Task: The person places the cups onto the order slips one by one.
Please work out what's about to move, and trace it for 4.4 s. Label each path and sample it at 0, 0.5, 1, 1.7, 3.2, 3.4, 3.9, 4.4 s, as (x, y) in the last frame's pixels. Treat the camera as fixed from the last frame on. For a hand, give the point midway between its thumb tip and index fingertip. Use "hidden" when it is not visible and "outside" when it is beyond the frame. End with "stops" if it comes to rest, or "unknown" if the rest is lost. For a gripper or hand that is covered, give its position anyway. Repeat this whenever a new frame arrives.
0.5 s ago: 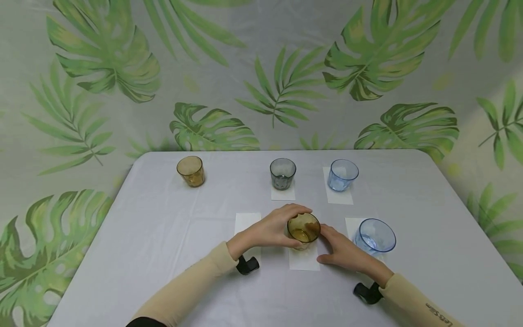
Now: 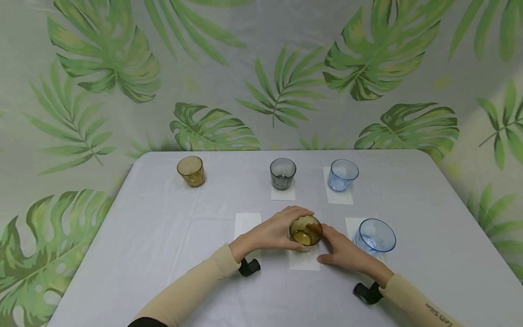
left hand: (312, 230) (306, 225) (276, 205) (226, 183) (195, 165) stops
right hand: (317, 240) (315, 240) (315, 235) (306, 225) (254, 229) (253, 230) (254, 232) (255, 235)

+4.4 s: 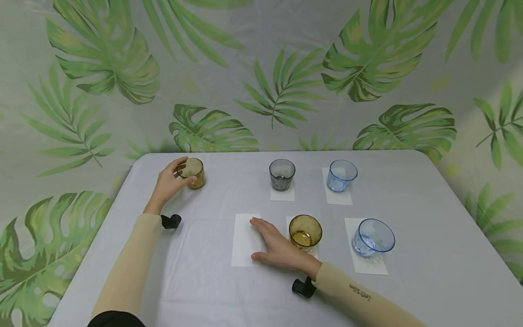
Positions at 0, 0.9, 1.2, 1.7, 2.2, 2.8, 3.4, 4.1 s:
amber glass cup: (192, 173) (203, 179) (208, 182) (219, 190) (226, 196) (236, 211) (244, 230) hidden
left hand: (197, 167) (208, 173) (213, 176) (224, 184) (230, 191) (240, 208) (247, 226) unknown

